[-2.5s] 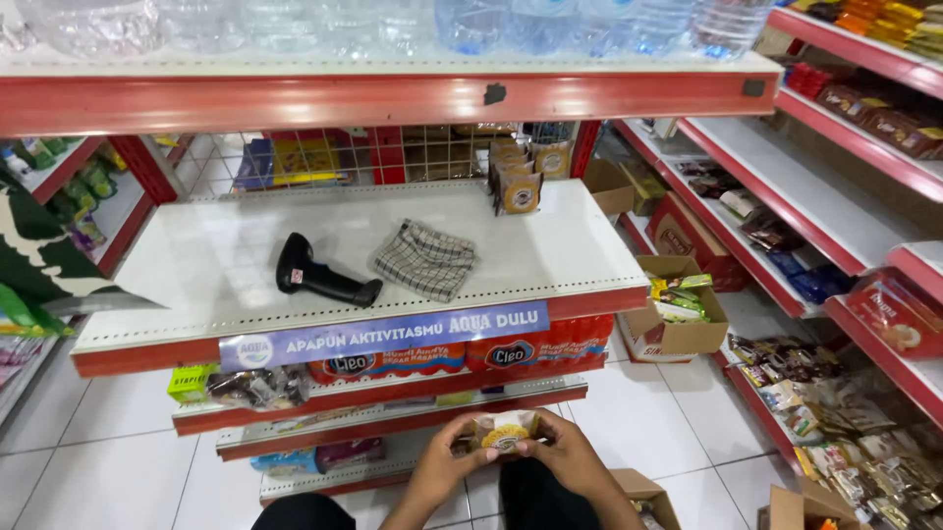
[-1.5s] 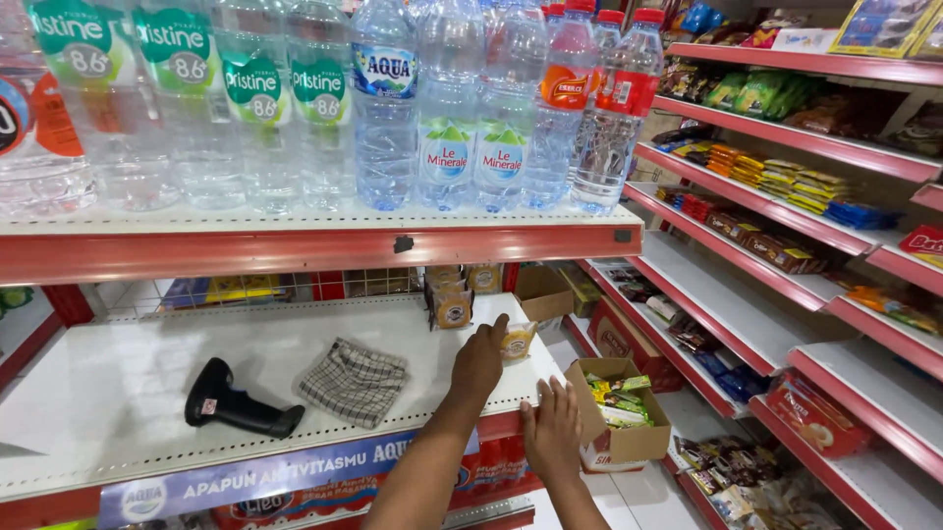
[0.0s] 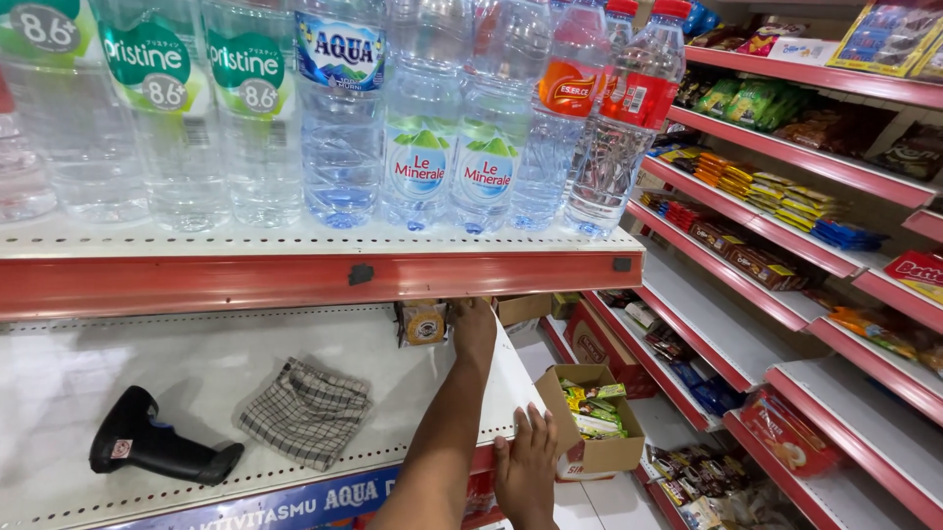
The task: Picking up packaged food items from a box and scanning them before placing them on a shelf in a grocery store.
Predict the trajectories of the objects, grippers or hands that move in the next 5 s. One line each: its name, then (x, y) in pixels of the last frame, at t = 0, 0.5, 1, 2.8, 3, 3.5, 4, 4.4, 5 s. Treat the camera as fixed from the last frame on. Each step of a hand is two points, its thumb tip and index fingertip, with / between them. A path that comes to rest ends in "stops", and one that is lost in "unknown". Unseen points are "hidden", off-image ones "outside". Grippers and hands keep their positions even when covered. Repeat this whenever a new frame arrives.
left hand: (479, 319)/(469, 303) (482, 321)/(470, 308) (488, 295)/(483, 290) outside outside outside outside outside outside

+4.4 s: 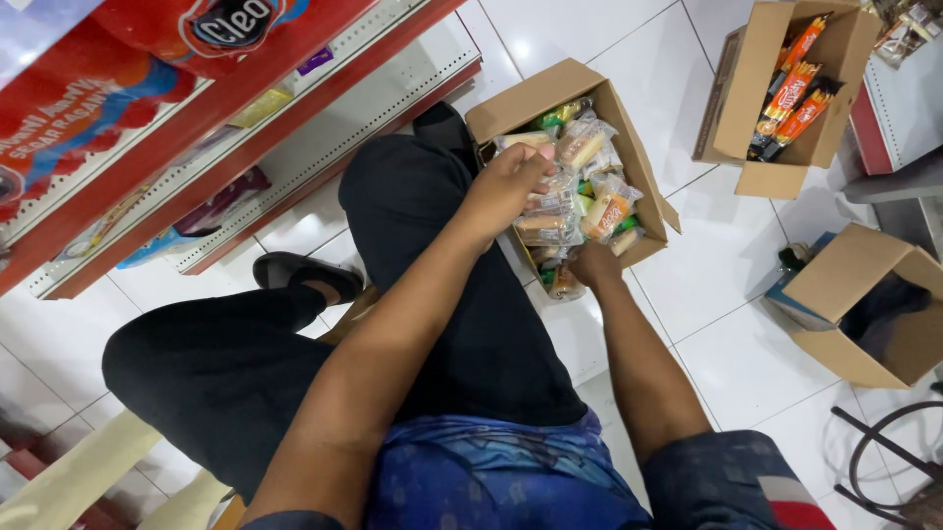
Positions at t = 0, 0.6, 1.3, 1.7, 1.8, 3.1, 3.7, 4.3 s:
round yellow pastry packet: hidden hidden (566, 233) (432, 251) (367, 276) (270, 313) (261, 268) (269, 265)
checkered cloth: outside outside outside outside outside outside outside (233, 99)
left hand: (548, 151)/(553, 167) (573, 160)/(570, 177) (570, 184)/(557, 172) (419, 247)/(428, 195) (353, 271)/(366, 214) (261, 312)/(272, 267) (214, 275)/(244, 229) (221, 271)/(263, 233)
right hand: (569, 264)/(573, 260) (573, 282)/(584, 277) (583, 255)/(588, 260) (442, 302)/(450, 299) (375, 325)/(385, 318) (285, 315)/(246, 236) outside (122, 117)/(143, 50)

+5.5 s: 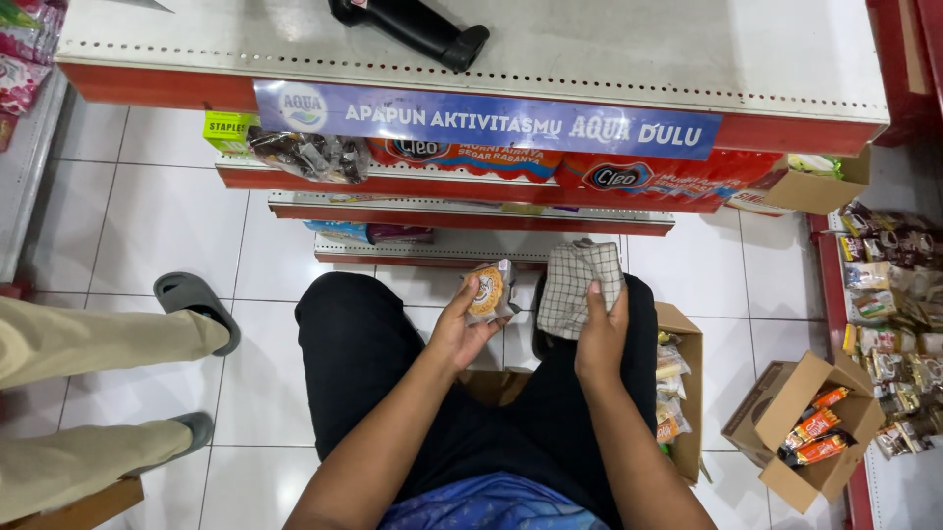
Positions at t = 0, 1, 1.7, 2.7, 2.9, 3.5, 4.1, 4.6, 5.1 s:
round yellow pastry packet: (488, 291) (478, 284) (462, 271) (475, 273) (477, 274) (473, 275) (470, 273) (455, 278) (506, 269)
checkered cloth: (579, 287) (538, 257) (595, 38) stops
black barcode scanner: (408, 22) (408, 22) (391, 9) (538, 310) (531, 305) (514, 231) outside (414, 6) (414, 6)
left hand: (473, 277)/(491, 271) (455, 267)/(490, 266) (447, 253)/(452, 256) (470, 262)/(462, 255) (469, 262)/(461, 253) (465, 258)/(459, 248) (463, 257)/(460, 243) (453, 258)/(450, 249) (476, 267)/(478, 267)
right hand: (591, 283)/(590, 268) (567, 260)/(568, 238) (411, 56)/outside (527, 338)/(527, 326) (520, 331)/(518, 323) (507, 272)/(519, 214) (425, 40)/outside (444, 296)/(446, 251) (518, 278)/(516, 261)

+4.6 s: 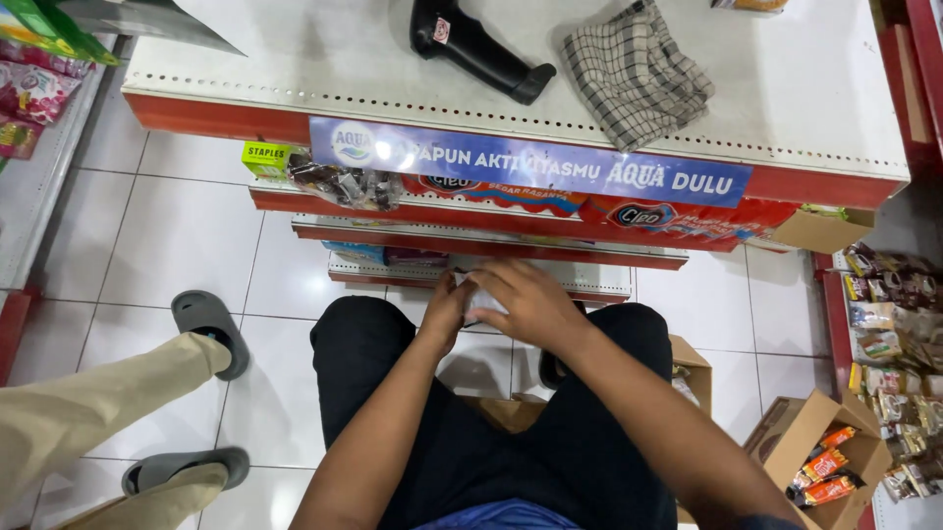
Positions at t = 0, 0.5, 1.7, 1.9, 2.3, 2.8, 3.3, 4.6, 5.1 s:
round yellow pastry packet: (476, 299) (524, 291) (521, 301) (517, 305) (516, 307) (600, 289) (780, 88) (754, 24) (755, 22)
left hand: (472, 279)/(467, 269) (496, 289)/(496, 288) (506, 302)/(505, 298) (510, 311)/(506, 307) (508, 315)/(503, 306) (586, 300)/(573, 270) (764, 96)/(752, 71) (731, 36)/(715, 20) (724, 33)/(714, 12)
right hand: (470, 318)/(473, 273) (537, 301)/(534, 284) (530, 307)/(530, 294) (527, 312)/(528, 296) (532, 320)/(532, 300) (659, 281)/(649, 267) (795, 135)/(841, 103) (791, 145)/(816, 119) (792, 144)/(819, 119)

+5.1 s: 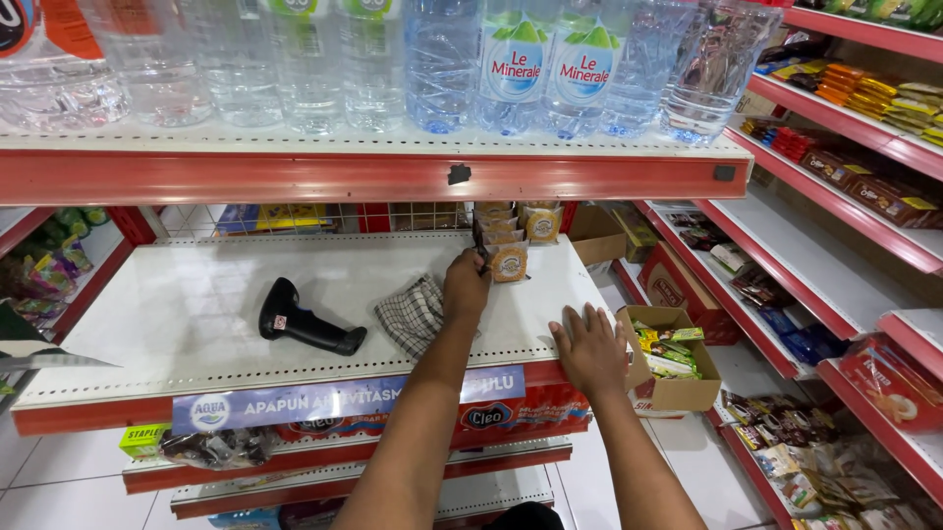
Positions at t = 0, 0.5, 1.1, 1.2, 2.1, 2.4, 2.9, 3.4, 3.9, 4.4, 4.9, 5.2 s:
checkered cloth: (411, 315) (411, 315) (411, 315) (411, 315) (404, 320) (404, 319) (410, 317) (429, 322) stops
left hand: (491, 271)/(479, 262) (515, 279)/(513, 266) (534, 307)/(535, 300) (531, 305)/(533, 297) (444, 313)/(442, 304) (447, 312)/(442, 304) (463, 332)/(455, 309) (569, 458)/(567, 440) outside outside outside outside
right hand: (554, 325)/(570, 306) (588, 274)/(593, 282) (587, 276)/(590, 263) (576, 276)/(579, 261) (470, 292)/(471, 287) (472, 292)/(476, 283) (555, 416)/(563, 410) outside outside outside outside outside

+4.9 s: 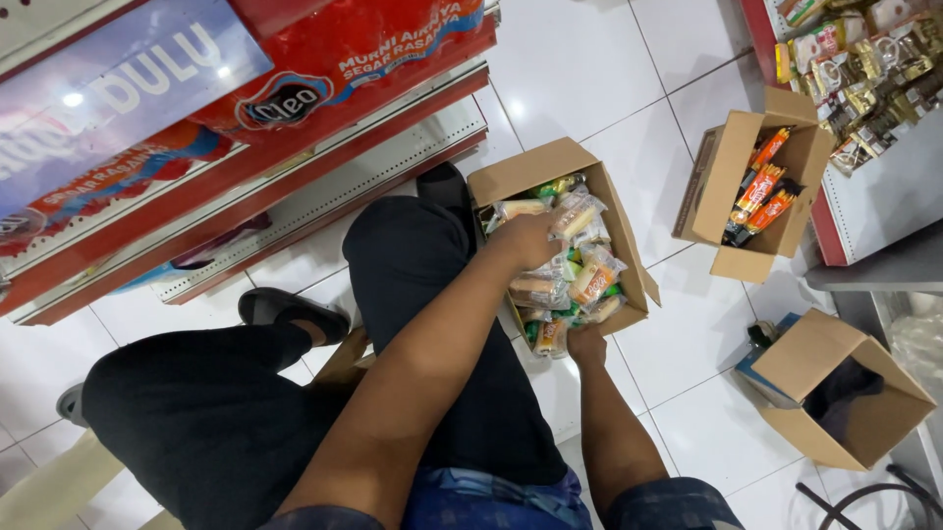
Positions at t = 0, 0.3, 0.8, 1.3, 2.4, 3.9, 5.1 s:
checkered cloth: outside outside outside outside outside outside (229, 313)
bread roll in clear Aoka wrapper: hidden hidden hidden hidden (568, 244) (289, 292) (310, 309)
left hand: (564, 246)/(553, 221) (561, 244)/(547, 227) (555, 244)/(541, 229) (554, 238)/(542, 225) (577, 226)/(558, 207) (305, 317)/(300, 272) (254, 282)/(316, 262)
right hand: (572, 326)/(582, 328) (549, 327)/(561, 326) (544, 318)/(563, 309) (533, 312)/(553, 298) (554, 280)/(582, 253) outside (309, 308)/(273, 265)

